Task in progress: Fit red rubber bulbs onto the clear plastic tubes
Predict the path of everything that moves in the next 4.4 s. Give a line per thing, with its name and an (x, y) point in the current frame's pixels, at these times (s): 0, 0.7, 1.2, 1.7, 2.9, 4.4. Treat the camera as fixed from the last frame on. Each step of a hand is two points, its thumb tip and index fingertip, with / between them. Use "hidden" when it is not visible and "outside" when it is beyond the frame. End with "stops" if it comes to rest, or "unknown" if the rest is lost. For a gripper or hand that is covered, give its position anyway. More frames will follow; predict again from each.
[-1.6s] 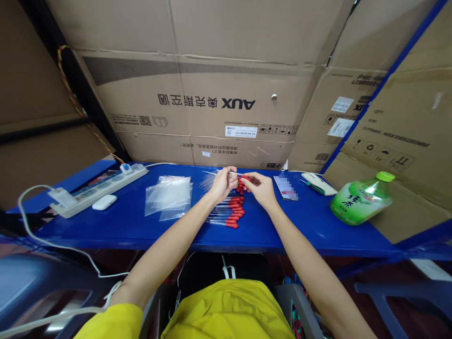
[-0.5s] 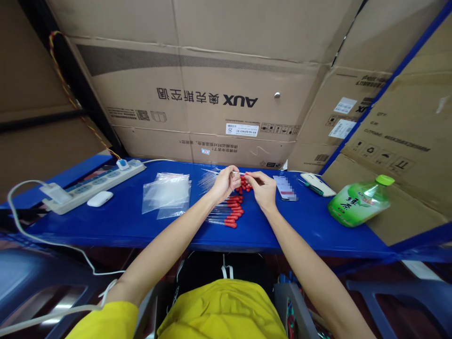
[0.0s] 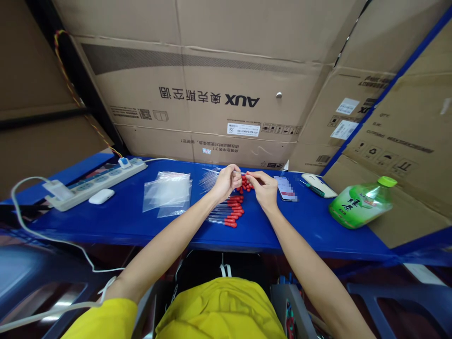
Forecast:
left hand: (238, 168)/(238, 173) (231, 158)/(239, 167) (233, 160)/(238, 169) (232, 159)/(237, 170) (215, 156)/(223, 171) (217, 158)/(225, 172)
right hand: (248, 176)/(246, 175) (248, 175)/(246, 173) (248, 177)/(246, 174) (248, 177)/(245, 174) (243, 177)/(240, 180) (245, 179)/(243, 187)

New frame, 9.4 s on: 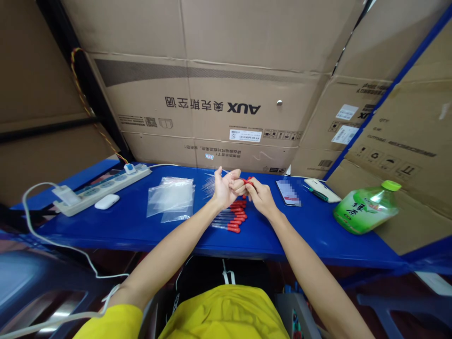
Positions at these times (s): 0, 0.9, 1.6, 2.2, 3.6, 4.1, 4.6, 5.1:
clear plastic tube: (231, 175) (221, 172) (215, 175) (215, 176) hidden hidden hidden hidden
red rubber bulb: (246, 182) (233, 175) (227, 179) (228, 179) hidden hidden hidden hidden
clear plastic tube: hidden hidden hidden (222, 193) (228, 179) (223, 179) (228, 180) (228, 177)
left hand: (223, 167)/(232, 180) (229, 166)/(236, 174) (225, 172)/(224, 174) (234, 196)/(235, 196) (221, 162)/(233, 177) (228, 162)/(232, 176) (240, 170)/(242, 177) (224, 159)/(229, 176)
right hand: (247, 185)/(247, 192) (250, 182)/(248, 184) (241, 196)/(240, 196) (243, 193)/(242, 194) (255, 181)/(255, 180) (264, 191)/(259, 183) (265, 190)/(256, 183) (254, 183)/(251, 181)

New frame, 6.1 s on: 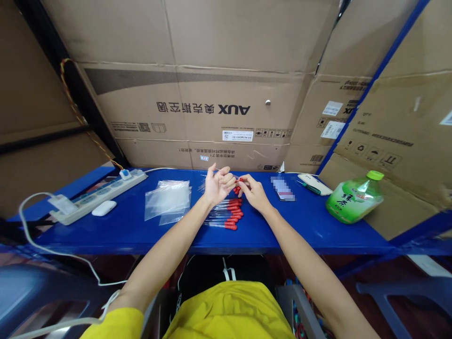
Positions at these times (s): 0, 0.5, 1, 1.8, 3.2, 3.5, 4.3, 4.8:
left hand: (216, 162)/(220, 175) (219, 163)/(221, 177) (229, 169)/(222, 179) (229, 170)/(221, 181) (216, 164)/(221, 174) stops

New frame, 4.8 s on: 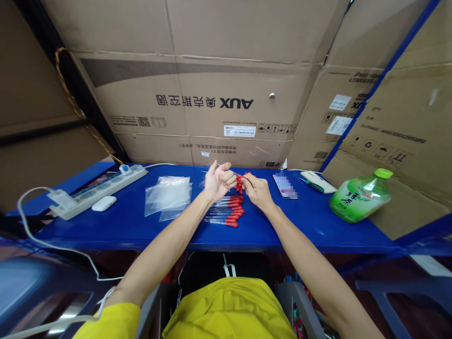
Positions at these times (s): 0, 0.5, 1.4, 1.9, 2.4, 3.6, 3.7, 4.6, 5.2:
clear plastic tube: (225, 173) (225, 173) (225, 171) (225, 171) (226, 172) (214, 177) hidden hidden hidden
red rubber bulb: (240, 178) (240, 177) (240, 176) (240, 176) (240, 177) (226, 178) hidden hidden hidden
left hand: (219, 161)/(223, 171) (219, 161)/(224, 171) (217, 159)/(223, 170) (218, 159)/(224, 171) (219, 162)/(225, 174) (226, 180)/(224, 180) (228, 189)/(226, 187) (238, 185)/(239, 184) (236, 172)/(234, 176)
right hand: (243, 180)/(241, 187) (242, 181)/(239, 183) (244, 176)/(241, 181) (243, 176)/(242, 181) (243, 177)/(243, 182) (231, 197)/(233, 198) (231, 198)/(232, 199) (237, 181)/(239, 181) (250, 172)/(250, 175)

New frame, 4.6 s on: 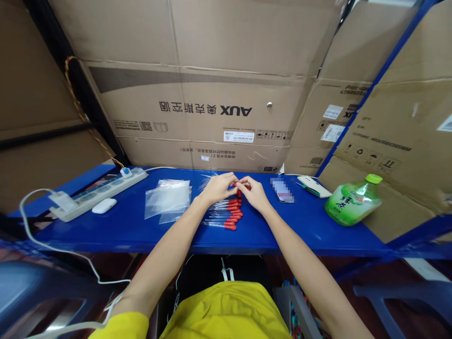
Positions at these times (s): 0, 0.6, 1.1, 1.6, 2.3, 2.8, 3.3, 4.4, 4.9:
red rubber bulb: hidden hidden hidden hidden (250, 183) (246, 177) (242, 180) (240, 183) (240, 182)
left hand: (238, 188)/(238, 187) (235, 175)/(233, 180) (228, 165)/(241, 177) (221, 163)/(226, 179) (225, 167)/(228, 178) (228, 169)/(229, 179) (231, 172)/(232, 180) (232, 170)/(225, 184) (232, 169)/(227, 183)
right hand: (237, 185)/(238, 185) (248, 176)/(249, 179) (243, 179)/(245, 182) (247, 179)/(246, 179) (248, 188)/(246, 182) (247, 180)/(246, 176) (241, 183)/(241, 183) stops

